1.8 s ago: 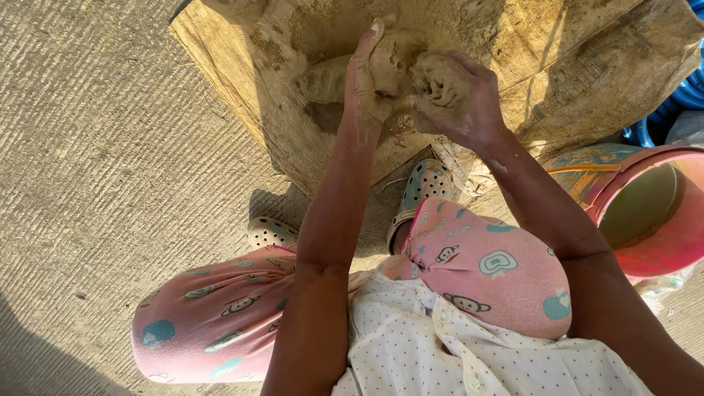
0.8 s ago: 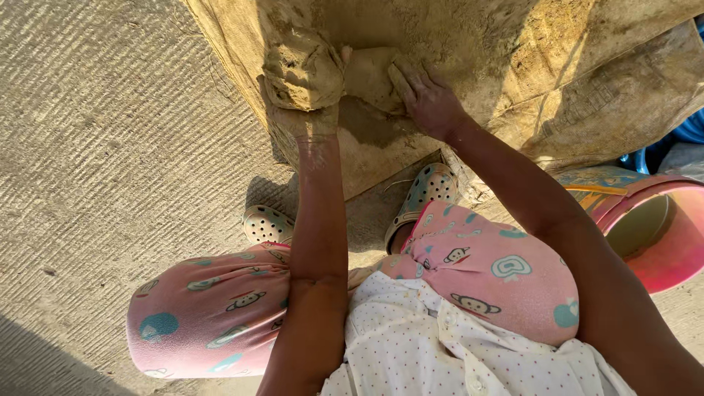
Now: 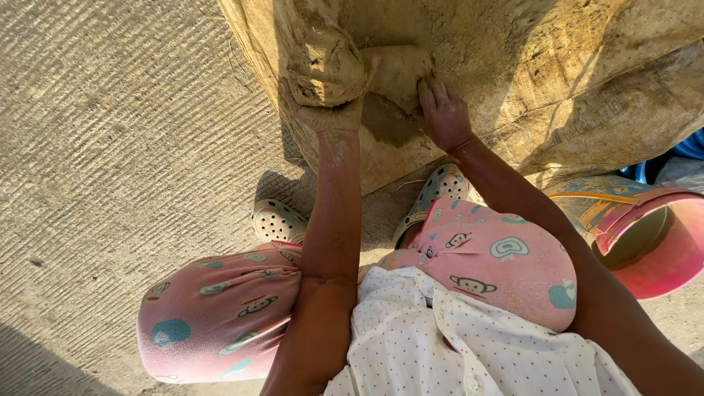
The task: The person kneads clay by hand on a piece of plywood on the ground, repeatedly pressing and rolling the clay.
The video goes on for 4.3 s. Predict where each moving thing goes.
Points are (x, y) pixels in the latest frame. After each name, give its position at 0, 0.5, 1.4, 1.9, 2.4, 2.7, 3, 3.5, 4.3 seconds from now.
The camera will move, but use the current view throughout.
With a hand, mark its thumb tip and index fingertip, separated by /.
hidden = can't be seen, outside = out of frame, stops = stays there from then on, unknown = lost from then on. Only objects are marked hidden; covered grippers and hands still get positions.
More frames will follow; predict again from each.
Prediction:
large wet clay ball: (324, 68) (379, 68) (477, 80) (506, 69) (518, 87) (527, 66) (525, 59) (498, 65) (445, 84)
left hand: (281, 81)/(299, 51) (335, 69)/(364, 44) (419, 56)/(453, 26) (442, 49)/(489, 35) (456, 45)/(503, 33) (455, 33)/(500, 11) (455, 39)/(497, 15) (406, 51)/(475, 31) (405, 57)/(445, 47)
right hand: (426, 106)/(426, 78) (502, 107)/(514, 64) (689, 66)/outside (583, 90)/(601, 31) (618, 70)/(569, 22) (595, 83)/(634, 16) (650, 65)/outside (631, 40)/outside (470, 97)/(461, 92)

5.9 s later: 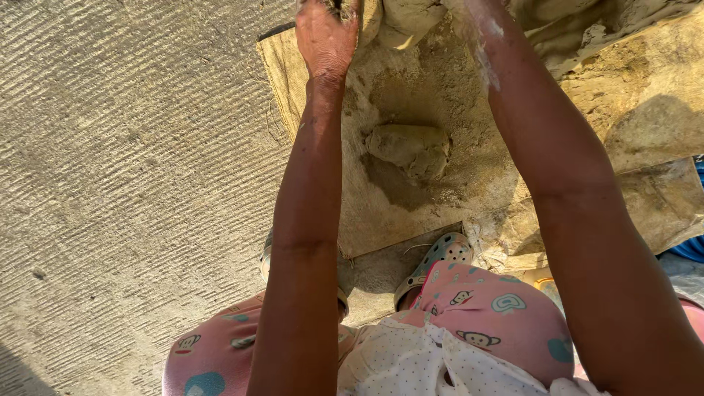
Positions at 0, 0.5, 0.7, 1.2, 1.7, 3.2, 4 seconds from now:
wet clay lump: (407, 151) (407, 151) (407, 151) (404, 142) (403, 127) (463, 121) (422, 115)

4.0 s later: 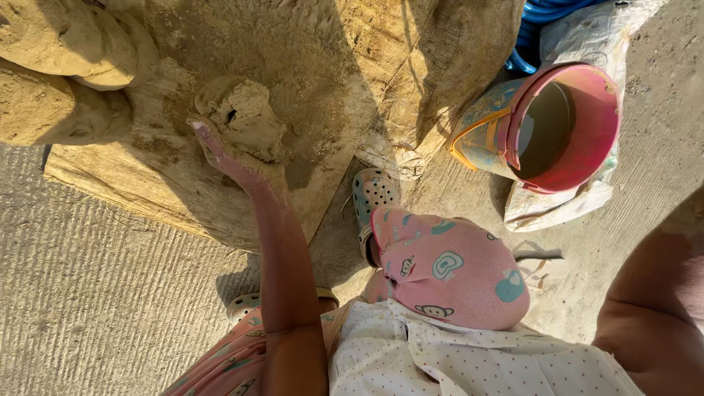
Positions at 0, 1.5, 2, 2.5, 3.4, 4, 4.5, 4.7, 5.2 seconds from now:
wet clay lump: (240, 117) (54, 201) outside (119, 255) (152, 215) (106, 207) (21, 267) (158, 184) (55, 246)
left hand: (213, 138)/(206, 123) (294, 87)/(274, 73) (237, 140)/(261, 113) (151, 237)/(154, 195) (170, 213)/(178, 171) (192, 155)/(208, 118) (241, 122)/(265, 91) (249, 114)/(274, 88) (250, 111)/(281, 77)
right hand: (501, 163)/(511, 141) (286, 123)/(284, 98) (293, 162)/(273, 117) (256, 170)/(210, 125) (320, 161)/(301, 123) (321, 113)/(316, 125) (306, 157)/(291, 131) (407, 32)/(369, 23) (357, 31)/outside

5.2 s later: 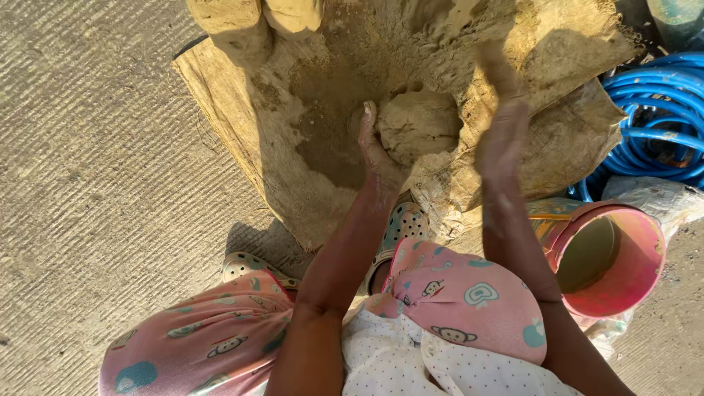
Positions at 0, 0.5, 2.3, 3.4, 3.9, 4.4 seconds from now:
wet clay lump: (418, 125) (435, 139) (402, 126) (308, 128) (333, 109) (289, 63)
left hand: (364, 104)/(399, 90) (398, 103)/(424, 94) (357, 106)/(398, 94) (272, 132)/(286, 111) (286, 133)/(258, 115) (225, 166)/(219, 148)
right hand: (514, 83)/(497, 44) (493, 113)/(478, 76) (423, 152)/(413, 94) (401, 145)/(401, 111) (362, 81)/(343, 89) unknown

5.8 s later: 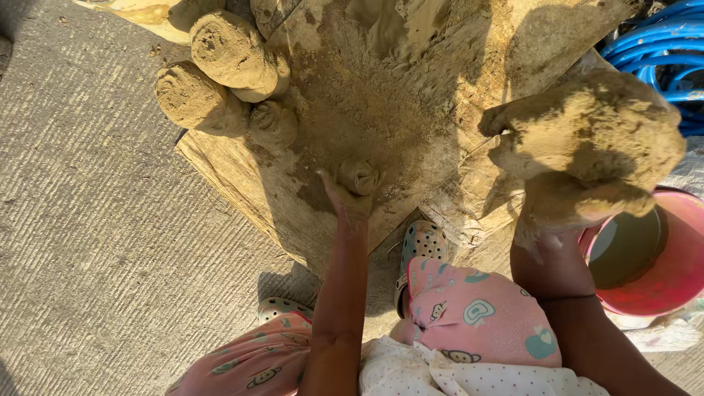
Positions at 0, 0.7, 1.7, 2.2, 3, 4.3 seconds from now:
small wet clay ball: (357, 177) (363, 180) (356, 157) (414, 184) (407, 166) (395, 164)
left hand: (333, 162)/(346, 161) (335, 174)/(350, 160) (328, 155)/(349, 137) (360, 152)/(383, 138) (377, 141)/(404, 126) (367, 139)/(392, 116)
right hand: (430, 191)/(438, 156) (382, 15)/outside (419, 130)/(430, 105) (479, 125)/(446, 114) (455, 139)/(436, 112) (481, 117)/(441, 82)

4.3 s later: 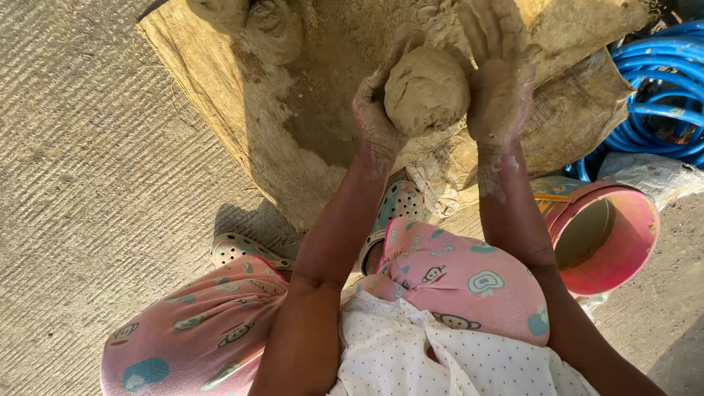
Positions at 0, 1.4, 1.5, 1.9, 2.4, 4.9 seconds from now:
small wet clay ball: (426, 91) (361, 100) (354, 98) (331, 98) (342, 98) outside
left hand: (377, 69)/(407, 50) (334, 94)/(338, 87) (319, 93)/(324, 85) (294, 92)/(309, 78) (292, 82)/(309, 63) outside
right hand: (524, 60)/(487, 13) (383, 104)/(385, 88) (408, 90)/(409, 71) outside (375, 54)/(345, 59) unknown

